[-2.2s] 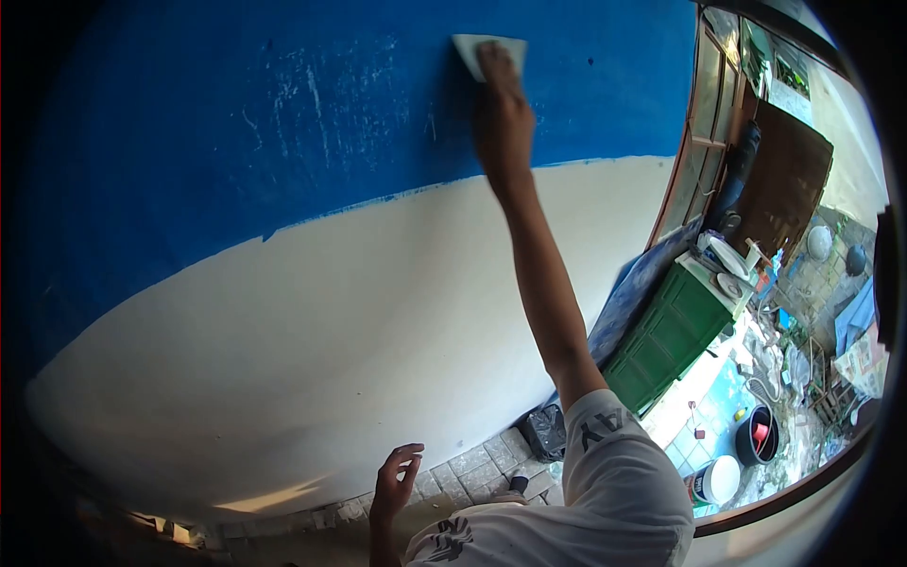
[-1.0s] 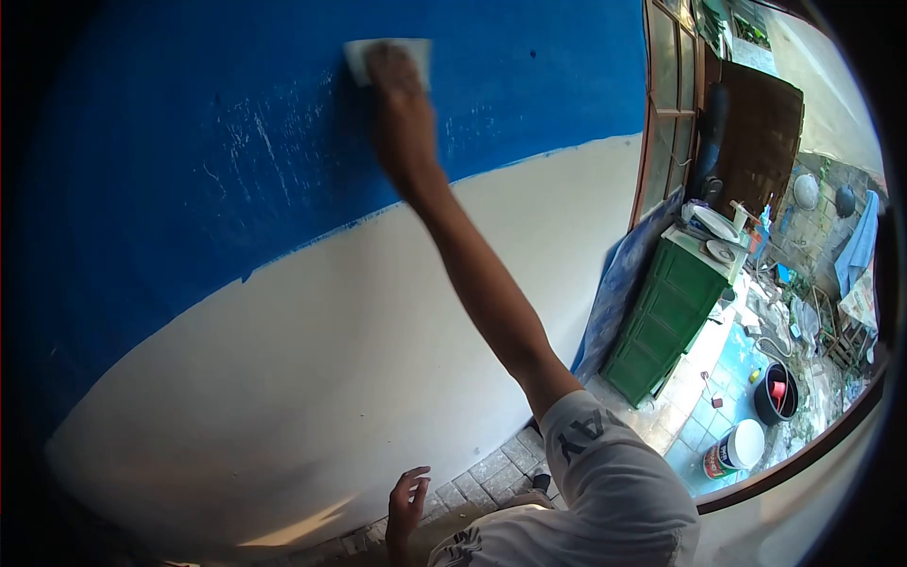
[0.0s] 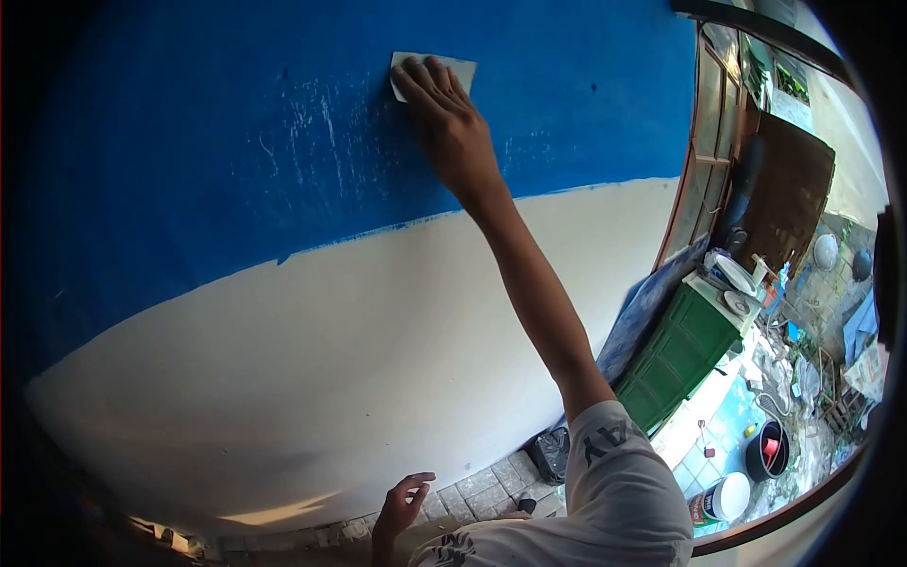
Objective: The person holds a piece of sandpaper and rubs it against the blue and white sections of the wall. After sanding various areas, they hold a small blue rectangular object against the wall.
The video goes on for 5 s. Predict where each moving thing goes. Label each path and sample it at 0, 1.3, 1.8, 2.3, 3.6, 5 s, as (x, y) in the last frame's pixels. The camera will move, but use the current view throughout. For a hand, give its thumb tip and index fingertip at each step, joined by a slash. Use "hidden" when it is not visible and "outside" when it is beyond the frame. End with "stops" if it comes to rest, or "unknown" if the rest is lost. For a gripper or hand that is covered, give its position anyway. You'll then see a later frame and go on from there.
sandpaper sheet: (432, 78) (606, 121) (585, 102) (524, 120) (564, 108) (556, 107)
left hand: (427, 486)/(432, 478) (437, 495)/(441, 488) (457, 489)/(464, 481) (458, 488)/(465, 479) (481, 411)/(485, 403) (501, 418)/(505, 412)
right hand: (429, 98)/(408, 65) (577, 136)/(584, 106) (576, 129)/(580, 99) (535, 142)/(516, 114) (556, 131)/(554, 93) (554, 130)/(551, 97)

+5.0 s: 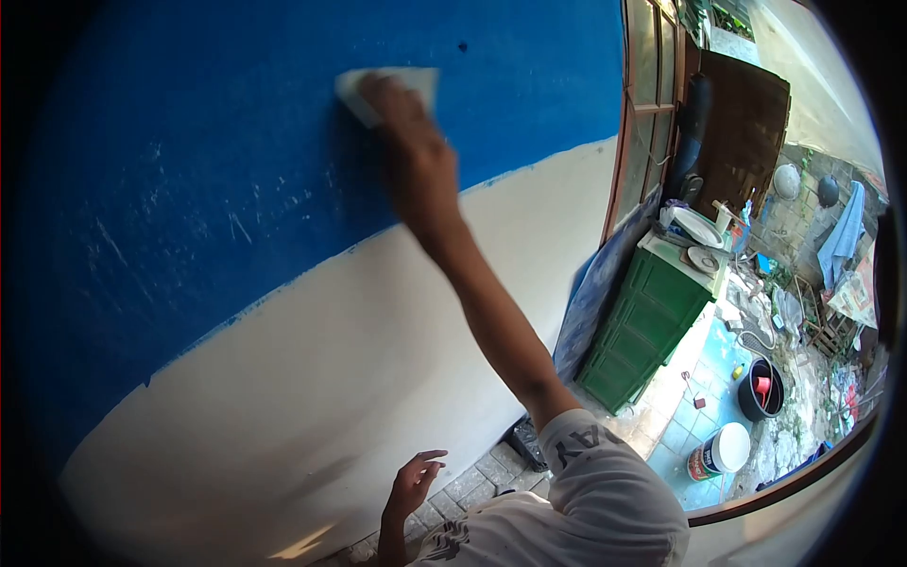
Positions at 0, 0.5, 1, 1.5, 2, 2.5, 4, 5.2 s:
sandpaper sheet: (388, 95) (428, 81) (399, 135) (504, 86) (485, 77) (485, 69) (475, 74) (399, 97)
left hand: (437, 465)/(443, 455) (438, 477)/(443, 467) (423, 497)/(426, 485) (423, 513)/(427, 502) (396, 539)/(400, 528) (391, 542)/(397, 532) (380, 540)/(384, 528) (393, 538)/(399, 527)
right hand: (397, 128)/(372, 84) (416, 121)/(404, 65) (417, 170)/(381, 127) (506, 113)/(498, 72) (484, 110)/(475, 63) (483, 106)/(490, 66) (468, 114)/(471, 65) (409, 145)/(384, 86)

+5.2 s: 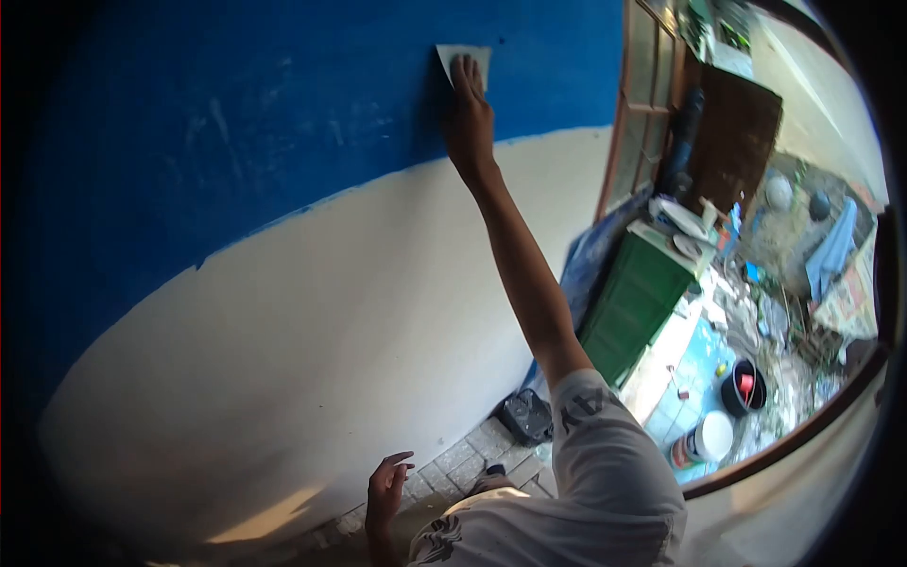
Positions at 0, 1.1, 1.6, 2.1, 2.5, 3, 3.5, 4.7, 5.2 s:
sandpaper sheet: (463, 67) (391, 118) (276, 177) (222, 190) (210, 225) (213, 218) (198, 238) (200, 227) (232, 207)
left hand: (404, 466)/(409, 455) (417, 448)/(423, 439) (407, 461)/(413, 451) (393, 470)/(396, 460) (371, 489)/(374, 478) (365, 487)/(367, 477) (397, 487)/(401, 477) (397, 482)/(400, 472) (407, 487)/(412, 476)
right hand: (464, 100)/(456, 57) (389, 150)/(369, 120) (278, 210)/(241, 192) (211, 232)/(181, 211) (224, 257)/(192, 258) (240, 240)/(200, 258) (229, 242)/(189, 257) (234, 247)/(191, 270) (266, 231)/(221, 248)

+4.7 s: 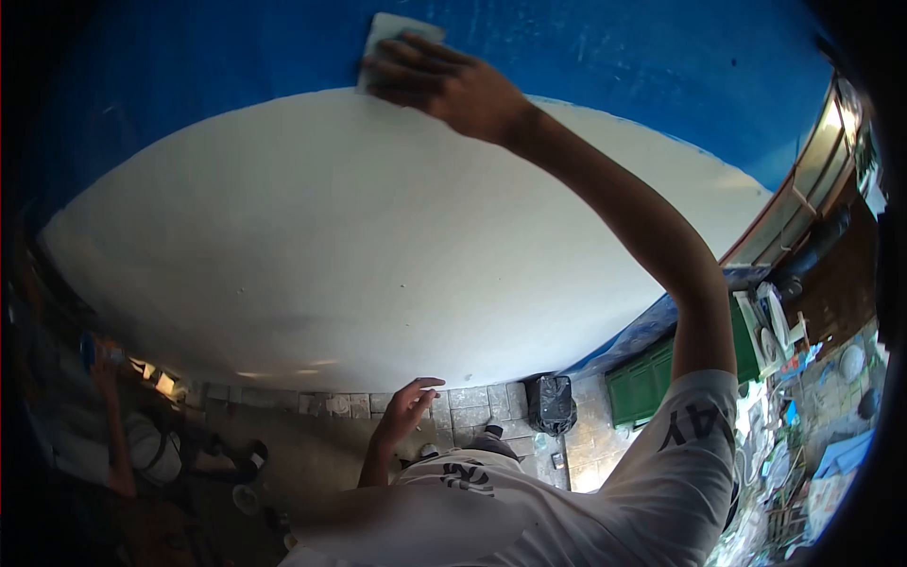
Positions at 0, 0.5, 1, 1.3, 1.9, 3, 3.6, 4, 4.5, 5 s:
sandpaper sheet: (401, 54) (453, 51) (670, 139) (654, 168) (687, 168) (619, 130) (563, 122) (574, 120) (545, 117) (597, 164)
left hand: (434, 394)/(442, 386) (441, 403)/(451, 396) (421, 400)/(430, 392) (420, 401)/(428, 392) (451, 366)/(457, 360) (457, 350)/(459, 360) (393, 347)/(403, 346) (382, 347)/(394, 346) (378, 349)/(389, 347) (370, 349)/(382, 347)
right hand: (426, 90)/(370, 88) (474, 92)/(421, 81) (659, 160)/(667, 133) (644, 178)/(653, 154) (665, 178)/(679, 159) (601, 146)/(601, 116) (549, 144)/(546, 114) (550, 136)/(548, 104) (522, 140)/(518, 103) (594, 174)/(603, 152)

